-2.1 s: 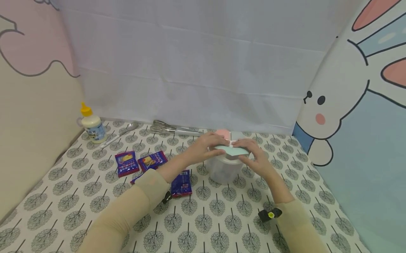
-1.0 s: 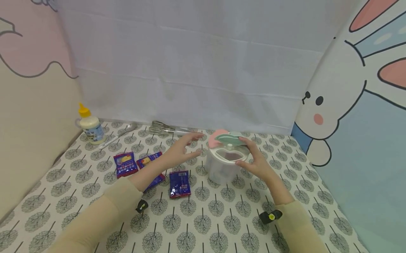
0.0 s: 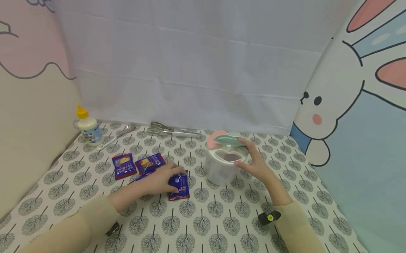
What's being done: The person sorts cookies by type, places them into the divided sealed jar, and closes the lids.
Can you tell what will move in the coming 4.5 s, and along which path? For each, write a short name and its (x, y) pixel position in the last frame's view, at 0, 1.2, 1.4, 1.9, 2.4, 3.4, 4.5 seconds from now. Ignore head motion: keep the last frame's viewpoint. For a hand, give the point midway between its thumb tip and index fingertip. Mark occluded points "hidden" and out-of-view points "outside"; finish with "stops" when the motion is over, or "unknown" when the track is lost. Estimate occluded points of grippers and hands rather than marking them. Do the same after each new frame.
mint green jar lid flap: (230, 141) (239, 141) (237, 141) (231, 139) stops
purple cookie packet: (178, 186) (224, 140) (229, 139) (229, 150) (223, 169) stops
left hand: (182, 183) (224, 140) (229, 140) (230, 157) (226, 167) (160, 158) (160, 161)

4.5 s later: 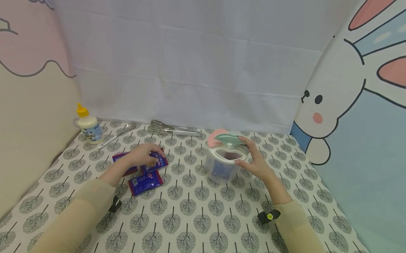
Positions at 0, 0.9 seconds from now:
purple cookie packet: (155, 162) (174, 143)
left hand: (160, 159) (177, 136)

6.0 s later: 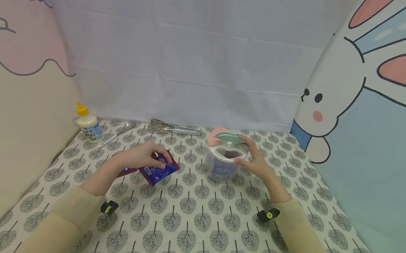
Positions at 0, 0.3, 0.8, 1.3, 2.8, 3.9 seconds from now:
purple cookie packet: (159, 168) (172, 159) (206, 145) (227, 138) (225, 164) (225, 163)
left hand: (168, 165) (180, 155) (206, 141) (225, 133) (222, 162) (131, 153)

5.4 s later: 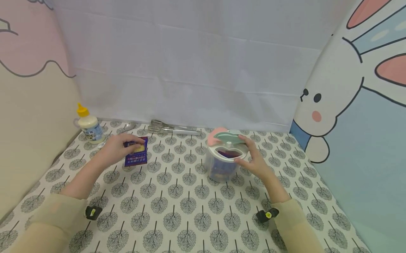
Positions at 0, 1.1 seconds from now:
purple cookie packet: (136, 151) (188, 121)
left hand: (141, 144) (189, 118)

